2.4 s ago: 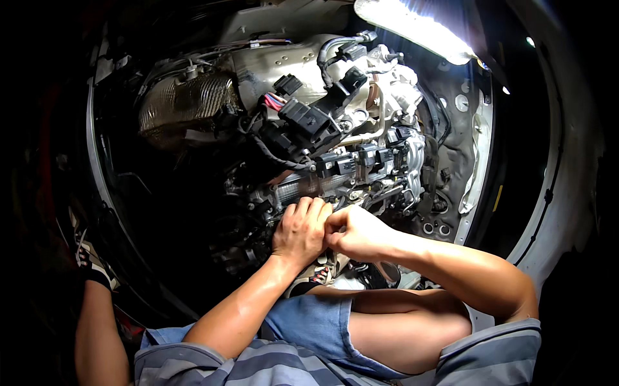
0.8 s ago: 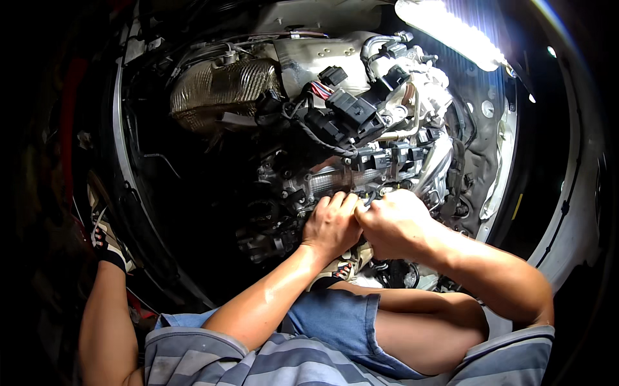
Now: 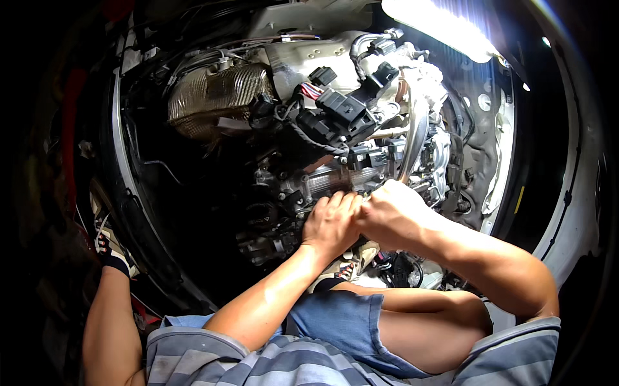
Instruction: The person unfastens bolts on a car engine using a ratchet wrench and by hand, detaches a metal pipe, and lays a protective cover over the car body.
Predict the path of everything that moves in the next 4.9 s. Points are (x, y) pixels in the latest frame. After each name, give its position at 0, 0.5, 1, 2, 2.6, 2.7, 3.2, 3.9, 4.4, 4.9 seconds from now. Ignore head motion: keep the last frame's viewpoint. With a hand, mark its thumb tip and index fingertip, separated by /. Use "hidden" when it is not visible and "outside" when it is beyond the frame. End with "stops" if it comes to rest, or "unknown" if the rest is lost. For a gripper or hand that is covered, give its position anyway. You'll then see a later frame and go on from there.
steel ratchet wrench: (404, 176) (405, 174) (397, 175) (412, 198) (387, 233) (418, 190) (411, 175) (393, 241) (416, 184) (409, 177)
right hand: (380, 227)/(381, 223) (378, 227)/(381, 221) (375, 227)/(378, 222) (367, 231)/(369, 224) (359, 228)/(365, 229) (370, 230)/(375, 225) (380, 227)/(381, 220) (362, 237)/(366, 231) (376, 228)/(380, 220) (363, 226)/(375, 218)

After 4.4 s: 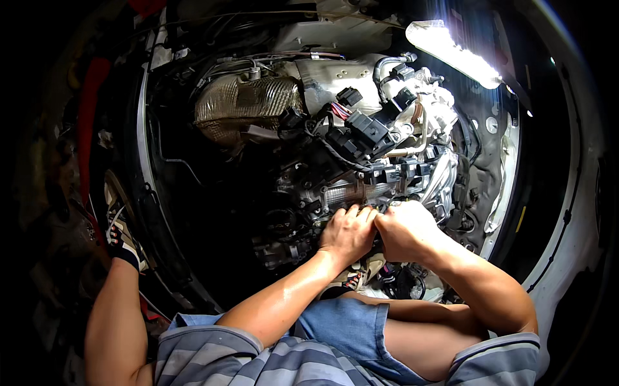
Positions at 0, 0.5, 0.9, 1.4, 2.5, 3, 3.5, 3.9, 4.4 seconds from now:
steel ratchet wrench: (424, 201) (418, 195) (429, 202) (421, 210) (411, 195) (418, 219) (411, 218) (442, 226) (428, 240)
left hand: (367, 229)/(370, 213) (365, 234)/(368, 214) (365, 231)/(370, 216) (364, 229)/(368, 215) (370, 227)/(371, 218) (403, 230)/(392, 241) (363, 242)/(372, 221) (399, 217)/(409, 208) (387, 216)/(398, 207)
right hand: (384, 240)/(389, 233) (373, 238)/(384, 231) (384, 238)/(385, 229) (380, 238)/(382, 232) (394, 237)/(402, 203) (392, 239)/(411, 220) (390, 246)/(410, 222) (425, 233)/(447, 231) (408, 237)/(418, 210)

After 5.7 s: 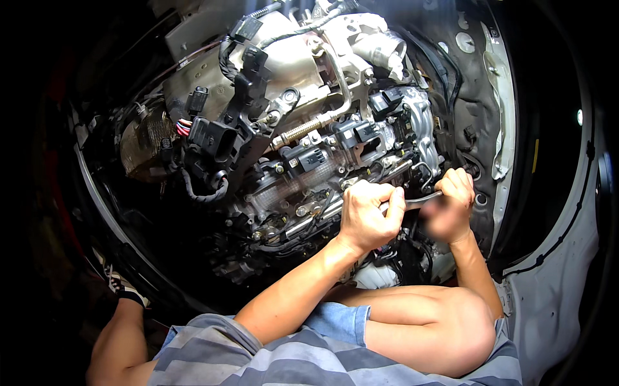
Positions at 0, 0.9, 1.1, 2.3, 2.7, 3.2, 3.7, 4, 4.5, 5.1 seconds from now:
steel ratchet wrench: (416, 203) (446, 178) (442, 184) (448, 168) (445, 181) (473, 170) (50, 211) hidden (104, 13) hidden
left hand: (397, 188)/(391, 209) (398, 164)/(406, 157) (397, 170)/(408, 163) (433, 176)/(419, 175) (424, 163)/(405, 181) (463, 169)/(436, 175) unknown
right hand: (414, 205)/(440, 191) (443, 185)/(459, 185) (429, 188)/(438, 173) (445, 179)/(467, 148) (444, 185)/(464, 176) (473, 186)/(486, 167) (250, 273)/(208, 208) (299, 251)/(298, 208) (372, 272)/(379, 266) (374, 213)/(374, 208)

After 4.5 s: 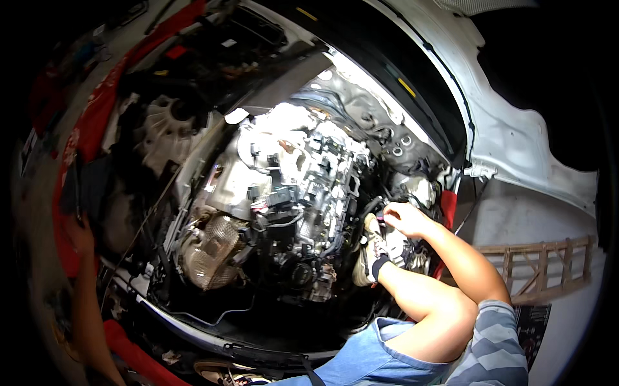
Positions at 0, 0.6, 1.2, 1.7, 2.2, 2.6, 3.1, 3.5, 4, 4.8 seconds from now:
curved metal pipe with nut: (359, 157) (359, 157) (359, 157) (359, 159) (360, 160) (367, 155) (367, 155) (363, 153) (343, 167) (347, 167)
left hand: (81, 211)/(77, 213) (283, 229)/(287, 211) (330, 160)/(327, 157) (328, 155)/(327, 155) (331, 163)/(330, 161) (331, 163)/(330, 160) (329, 158)/(327, 156) (333, 160)/(333, 151) (334, 181)/(325, 163) (338, 180)/(325, 167)
right hand: (385, 219)/(386, 215) (358, 200)/(356, 199) (356, 183)/(354, 183) (356, 181)/(352, 181) (358, 183)/(353, 183) (362, 169)/(357, 170) (356, 170)/(352, 172) (356, 167)/(352, 175) (354, 174)/(365, 182) (357, 165)/(352, 156)

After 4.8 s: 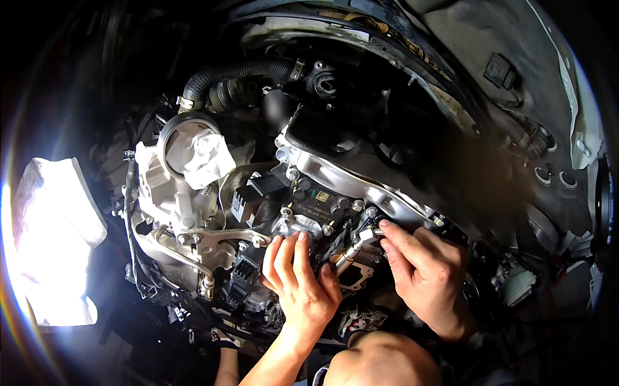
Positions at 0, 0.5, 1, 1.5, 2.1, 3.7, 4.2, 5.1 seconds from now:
curved metal pipe with nut: (372, 227) (374, 220) (373, 212) (379, 205) (382, 202) (404, 191) (399, 194) (402, 196)
left hand: (322, 263)/(300, 233) (330, 260)/(308, 230) (365, 241)/(354, 217) (367, 242)/(351, 218) (365, 243)/(341, 212) (320, 294)/(287, 277) (318, 294)/(290, 279) (319, 296)/(293, 281)
right hand: (390, 244)/(388, 220) (380, 244)/(367, 227) (370, 221)/(375, 216) (373, 223)/(372, 212) (353, 217)/(373, 207) (360, 210)/(371, 216) (366, 211)/(370, 227) (368, 208)/(368, 226)

